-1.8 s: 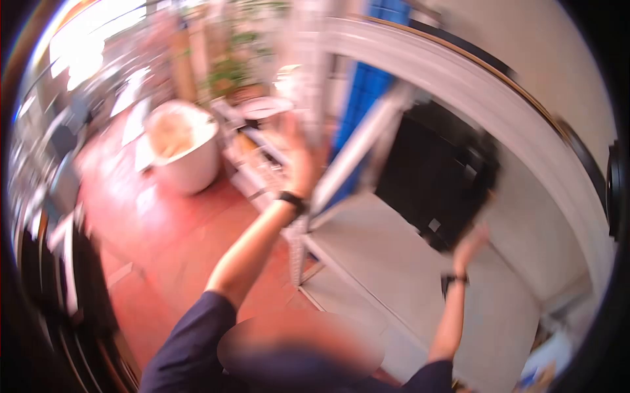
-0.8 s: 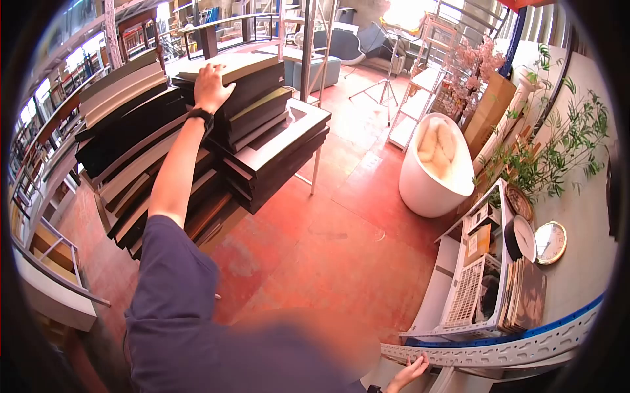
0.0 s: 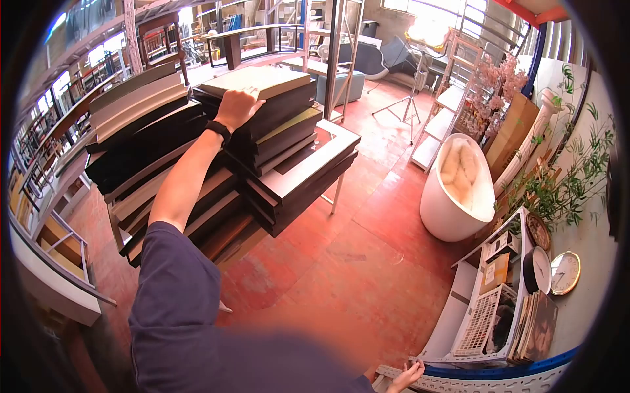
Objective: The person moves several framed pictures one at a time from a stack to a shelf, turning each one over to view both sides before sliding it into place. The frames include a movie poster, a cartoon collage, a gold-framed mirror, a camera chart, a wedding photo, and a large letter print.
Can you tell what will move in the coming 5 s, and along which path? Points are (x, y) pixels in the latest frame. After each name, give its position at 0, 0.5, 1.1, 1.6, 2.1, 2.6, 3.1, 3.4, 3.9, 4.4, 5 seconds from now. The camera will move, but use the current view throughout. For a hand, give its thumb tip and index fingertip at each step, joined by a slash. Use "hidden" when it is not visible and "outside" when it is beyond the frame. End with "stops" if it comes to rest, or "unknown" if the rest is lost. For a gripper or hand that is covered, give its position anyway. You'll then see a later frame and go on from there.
plain beige canvas panel: (258, 82) (260, 84) (257, 83) (262, 78) (286, 58) (483, 265) outside outside hidden hidden hidden
left hand: (262, 102)/(254, 91) (234, 90)/(221, 92) (237, 88)/(234, 94) (245, 69)/(243, 72) (244, 88)/(249, 83) (385, 287)/(405, 259) outside outside unknown
right hand: (420, 363)/(421, 359) (417, 361)/(416, 356) (412, 360)/(412, 356) (412, 364)/(410, 360) (415, 370)/(414, 366) (469, 381)/(467, 356) outside unknown

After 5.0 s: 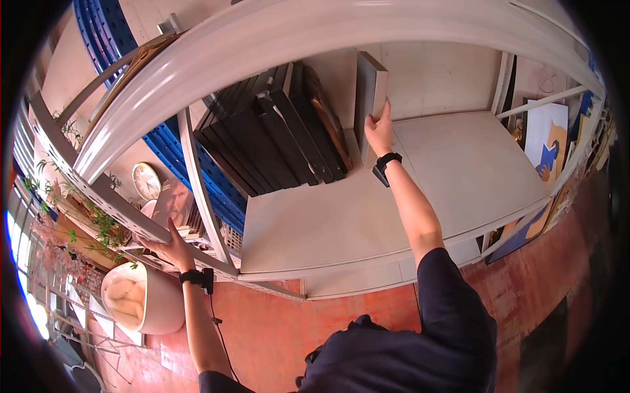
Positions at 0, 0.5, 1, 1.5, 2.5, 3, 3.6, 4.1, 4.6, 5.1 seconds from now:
plain beige canvas panel: (369, 103) (336, 117) (337, 113) (341, 123) stops
black-framed sepia movie poster: hidden hidden hidden hidden hidden hidden hidden hidden (135, 386) (182, 346)
right hand: (373, 115)/(388, 96) (352, 116)/(355, 108) (353, 118)/(355, 113) (356, 125)/(355, 123) (268, 319)/(267, 315) (266, 333)/(265, 329) (273, 334)/(272, 332) (257, 338)/(256, 335) (152, 347)/(153, 339) (232, 327)/(229, 304)

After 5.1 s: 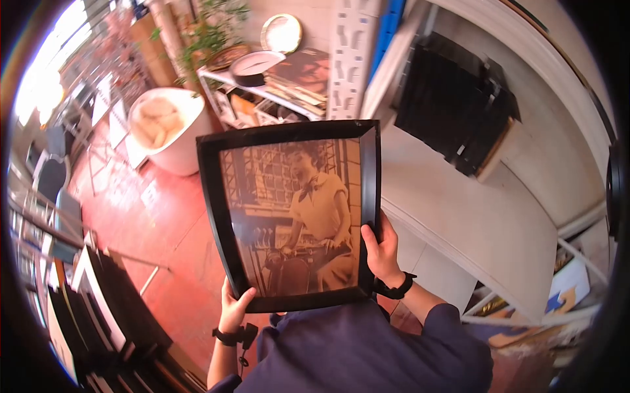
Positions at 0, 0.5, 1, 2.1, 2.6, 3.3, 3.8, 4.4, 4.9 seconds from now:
black-framed sepia movie poster: (292, 216) (413, 200) (516, 204) (530, 170) (520, 150) (515, 146) (512, 156) stops
left hand: (254, 290)/(240, 270) (340, 258)/(332, 242) (450, 230)/(447, 221) (374, 83)/(328, 62) (358, 80)/(317, 68) (363, 82)/(322, 68) (264, 166)/(247, 159) (88, 356)/(95, 351) (67, 347)/(74, 349)
right hand: (363, 227)/(369, 203) (455, 236)/(471, 219) (471, 225)/(505, 214) (524, 170)/(527, 170) (514, 148)/(513, 147) (507, 155)/(515, 157) (436, 235)/(446, 223) (348, 234)/(348, 222) (313, 240)/(311, 228)

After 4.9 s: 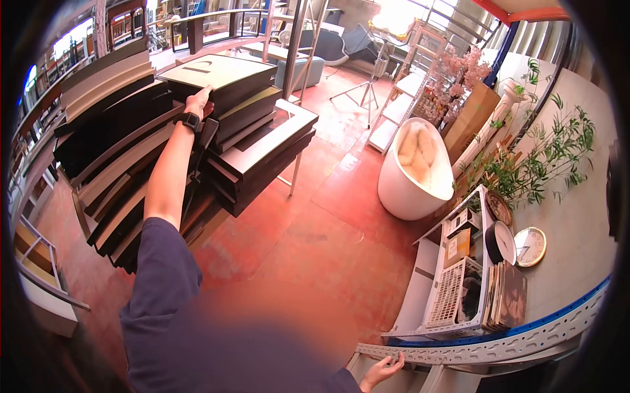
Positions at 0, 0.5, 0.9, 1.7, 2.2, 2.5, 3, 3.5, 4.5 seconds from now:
black-framed letter R print: (217, 73) (218, 67) (217, 69) (220, 51) (334, 96) (413, 225) (429, 316) outside hidden
left hand: (212, 84)/(210, 94) (205, 72)/(204, 81) (208, 67)/(206, 67) (192, 79)/(192, 80) (244, 133)/(258, 128) (324, 237)/(340, 230) (337, 327)/(352, 303) (390, 384)/(397, 374) outside
right hand: (391, 358)/(401, 354) (387, 345)/(396, 340) (383, 346)/(391, 342) (388, 345)/(395, 342) (471, 273)/(461, 260) (491, 244)/(464, 247) (468, 355)/(453, 350) unknown

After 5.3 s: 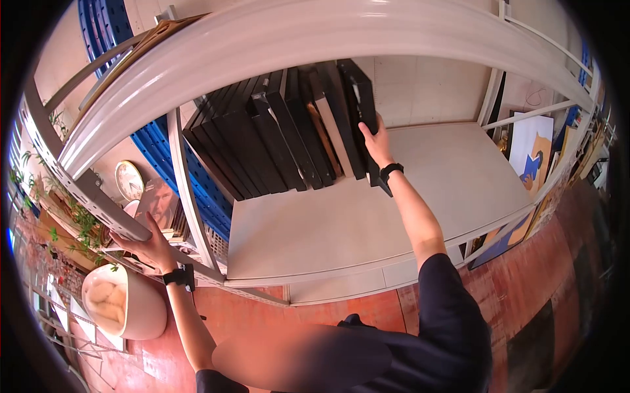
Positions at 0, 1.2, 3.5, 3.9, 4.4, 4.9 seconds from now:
black-framed letter R print: (365, 116) (359, 128) stops
black-framed city skyline photo: hidden hidden hidden hidden (109, 367) (139, 363)
right hand: (359, 124)/(371, 110) (336, 240)/(340, 223) unknown

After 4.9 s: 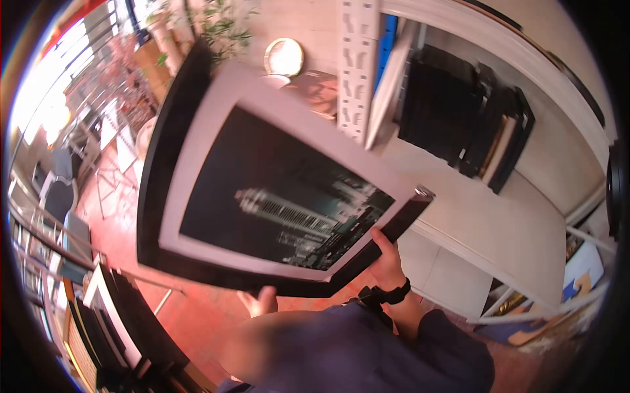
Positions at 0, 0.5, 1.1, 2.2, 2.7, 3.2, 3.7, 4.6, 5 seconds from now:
black-framed city skyline photo: (281, 195) (419, 192) (531, 218) (523, 155) (519, 155) (522, 157) hidden hidden hidden
gold-framed yellow camera chart: (81, 352) (81, 352) (81, 352) (81, 352) (81, 352) (81, 352) (81, 352) (78, 352) (68, 340)
left hand: (267, 285)/(246, 264) (359, 242)/(348, 230) (494, 241)/(489, 235) (310, 275)/(300, 261) (284, 291)/(275, 283) (276, 320)/(273, 320) (168, 354)/(171, 353) (92, 365)/(94, 366) (79, 356)/(79, 356)
right hand: (371, 234)/(371, 216) (438, 237)/(458, 226) (467, 258)/(497, 245) (505, 183)/(508, 173) (504, 180)/(513, 162) (488, 213)/(497, 205) (411, 215)/(415, 205) (360, 235)/(358, 232) (356, 233)/(354, 230)

